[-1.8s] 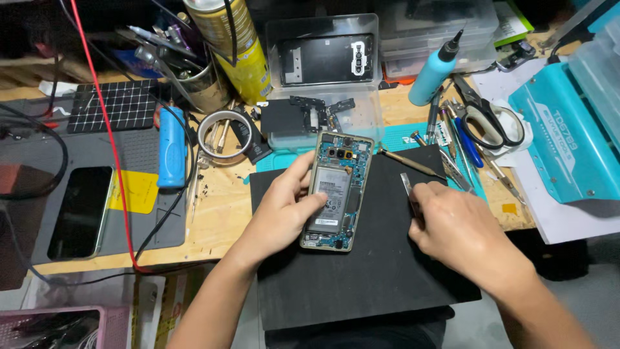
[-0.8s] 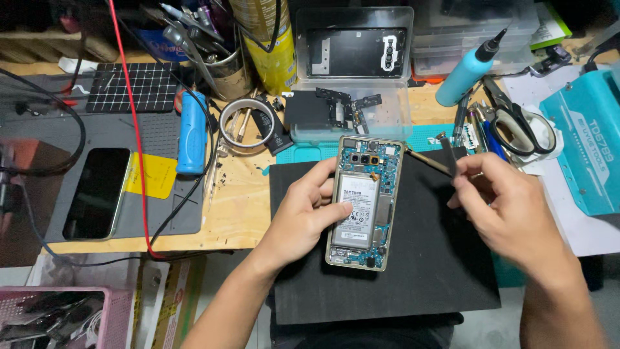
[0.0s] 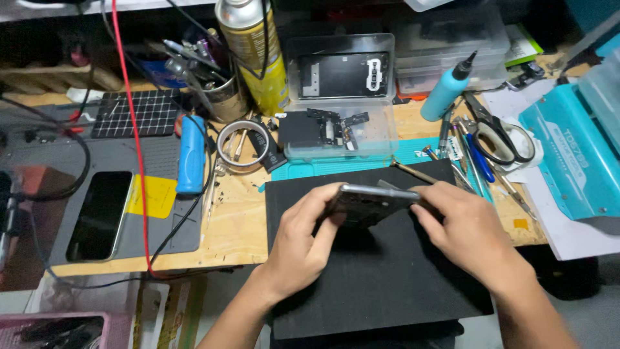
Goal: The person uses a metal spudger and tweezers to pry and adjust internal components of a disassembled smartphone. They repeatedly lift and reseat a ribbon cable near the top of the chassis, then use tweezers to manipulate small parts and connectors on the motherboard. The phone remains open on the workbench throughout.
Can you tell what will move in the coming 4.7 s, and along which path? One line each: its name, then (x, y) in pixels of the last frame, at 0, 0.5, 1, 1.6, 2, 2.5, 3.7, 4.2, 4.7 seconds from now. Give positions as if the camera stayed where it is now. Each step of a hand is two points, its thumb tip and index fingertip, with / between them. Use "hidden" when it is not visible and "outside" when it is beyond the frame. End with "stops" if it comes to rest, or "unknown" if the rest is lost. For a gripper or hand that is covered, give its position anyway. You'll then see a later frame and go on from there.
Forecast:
opened smartphone with exposed battery: (373, 202) (335, 194) (355, 197) (357, 201) (355, 197) (365, 193) (378, 209) stops
thin flat metal pry strip: (391, 187) (406, 208) stops
double-edge razor blade: hidden hidden hidden hidden (452, 144) (425, 179) (410, 211) stops
left hand: (334, 213)/(343, 187) (344, 226)/(324, 156) (391, 212)/(351, 150) (388, 207)/(350, 150) (379, 199)/(343, 143) (383, 200)/(358, 144) (385, 222)/(366, 192) stops
right hand: (415, 208)/(415, 193) (461, 193)/(463, 181) (451, 157)/(455, 142) (450, 150)/(453, 134) (452, 154)/(454, 142) (424, 196)/(421, 175) (410, 222)/(411, 213) stops

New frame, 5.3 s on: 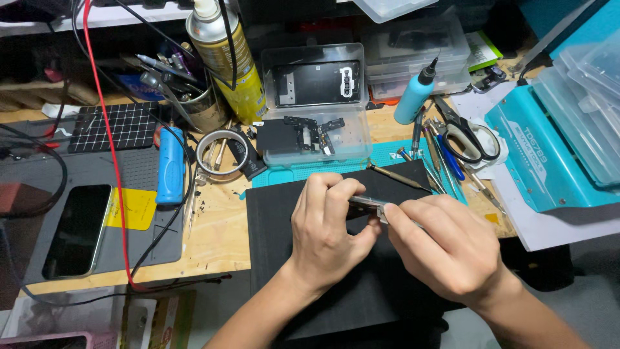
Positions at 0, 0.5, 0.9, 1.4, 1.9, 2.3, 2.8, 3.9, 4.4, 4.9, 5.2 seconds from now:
opened smartphone with exposed battery: (364, 206) (337, 200) (331, 193) (314, 171) (347, 202) (368, 211) (368, 240) (370, 248) (372, 248) (379, 254) (382, 248)
double-edge razor blade: (384, 213) (431, 203) (423, 207) (425, 200) (439, 190) (430, 198) (398, 238) (396, 251) (394, 251) (403, 241) (400, 227)
left hand: (376, 215)/(357, 184) (359, 217)/(326, 150) (347, 220)/(327, 142) (333, 181)/(322, 132) (367, 228)/(384, 196) (380, 237)/(401, 208) (384, 266)/(398, 243) (380, 274)/(395, 253) (384, 271)/(403, 248) (388, 281)/(400, 267) (387, 272)/(405, 256)
right hand: (394, 219)/(393, 205) (431, 217)/(436, 189) (424, 240)/(418, 187) (423, 208)/(419, 199) (432, 200)/(436, 192) (422, 204)/(421, 196) (397, 240)/(398, 227) (396, 250)/(395, 236) (399, 253)/(395, 239) (405, 257)/(404, 254) (406, 237)/(402, 237)

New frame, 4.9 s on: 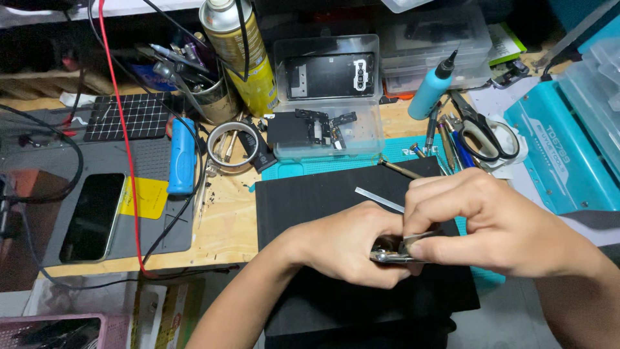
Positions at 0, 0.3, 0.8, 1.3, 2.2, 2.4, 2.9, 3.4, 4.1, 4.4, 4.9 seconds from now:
opened smartphone with exposed battery: (390, 253) (394, 246) (394, 231) (395, 231) (388, 267) (388, 269) (380, 267) (378, 256) (380, 245) (362, 202) (351, 184)
double-edge razor blade: (417, 240) (413, 226) (427, 193) (431, 202) (410, 289) (414, 293) (403, 291) (401, 273) (410, 248) (437, 161) (414, 191)
left hand: (399, 280)/(412, 266) (398, 271)/(418, 256) (396, 257)/(422, 239) (398, 257)/(425, 237) (396, 293)/(419, 265) (392, 292)/(415, 263) (389, 282)/(409, 253) (382, 268)/(402, 241) (396, 267)/(413, 249) (374, 216)/(396, 198) (367, 192)/(384, 177)
right hand: (418, 257)/(418, 254) (420, 237)/(415, 236) (436, 215)/(443, 205) (429, 214)/(429, 197) (422, 281)/(412, 266) (427, 281)/(415, 269) (420, 289)/(414, 275) (412, 266)/(410, 252) (423, 246)/(424, 228) (447, 168)/(446, 155) (421, 191)/(422, 186)

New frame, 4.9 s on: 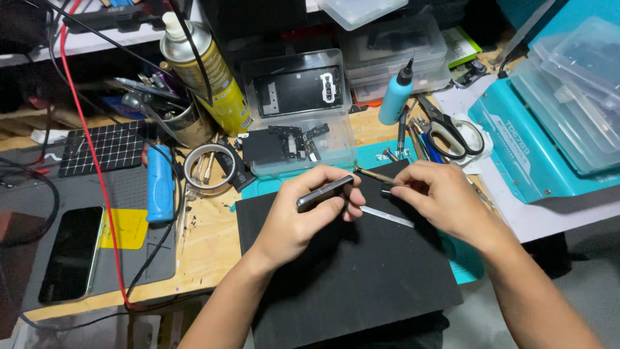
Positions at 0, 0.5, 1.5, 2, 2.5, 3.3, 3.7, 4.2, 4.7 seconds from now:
opened smartphone with exposed battery: (325, 193) (325, 201) (341, 207) stops
double-edge razor blade: (389, 193) (410, 177) (381, 208) (384, 209) (385, 203) (384, 212) (379, 214) (375, 212) (373, 212)
left hand: (341, 199)/(355, 184) (362, 220)/(321, 152) (367, 216)/(321, 177) (362, 215)/(324, 165) (359, 213)/(324, 176) (361, 216)/(326, 183) (362, 216)/(326, 184) (360, 216)/(326, 181) (361, 215)/(325, 179)
right hand: (396, 193)/(397, 187) (410, 187)/(409, 174) (392, 212)/(392, 197) (399, 209)/(395, 198) (388, 209)/(390, 194) (384, 218)/(384, 207) (384, 218)/(383, 209) (384, 212)/(380, 205) (380, 212)/(378, 204)

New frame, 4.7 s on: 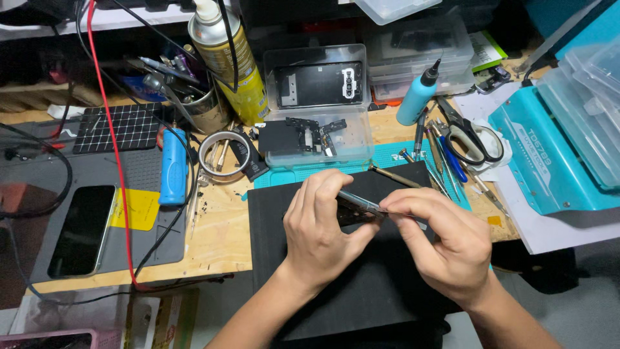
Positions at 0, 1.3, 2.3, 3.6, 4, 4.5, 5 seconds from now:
opened smartphone with exposed battery: (357, 207) (338, 216) (373, 264) (375, 235) (373, 235) (369, 232) (369, 226)
double-edge razor blade: (390, 213) (407, 198) (407, 270) (396, 234) (392, 234) (385, 231) (392, 225)
left hand: (376, 215)/(345, 176) (348, 224)/(336, 165) (383, 278)/(400, 258) (390, 257)/(412, 255) (389, 253)/(410, 251) (385, 250)/(408, 246) (387, 243)/(402, 224)
right hand: (397, 214)/(396, 205) (414, 202)/(409, 196) (423, 266)/(410, 249) (410, 234)/(409, 219) (403, 234)/(402, 219) (396, 230)/(396, 217) (401, 224)/(404, 209)

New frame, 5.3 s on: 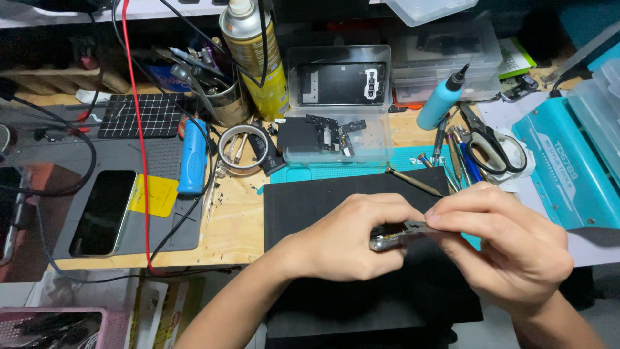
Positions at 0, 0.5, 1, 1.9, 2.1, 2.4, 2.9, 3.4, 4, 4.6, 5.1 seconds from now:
opened smartphone with exposed battery: (389, 237) (388, 233) (383, 235) (374, 205) (371, 207) (373, 212) (376, 217) (378, 216) (382, 214) (384, 214) (386, 218)
double-edge razor blade: (419, 227) (418, 234) (408, 233) (398, 200) (402, 210) (402, 219) (403, 223) (404, 223) (402, 218) (415, 211) (410, 208)
left hand: (398, 255)/(425, 226) (399, 246)/(422, 222) (402, 246)/(420, 200) (387, 223)/(360, 161) (388, 225)/(361, 166) (389, 227)/(365, 177) (393, 230)/(371, 183) (393, 230)/(373, 183) (394, 228)/(376, 181) stops
right hand: (428, 228)/(439, 211) (427, 233)/(430, 219) (420, 233)/(423, 220) (409, 203)/(412, 191) (405, 211)/(409, 201) (401, 219)/(407, 209) (400, 222)/(408, 211) (403, 222)/(409, 212) (405, 221)/(410, 214) (408, 216)/(411, 208) (408, 217)/(403, 214)

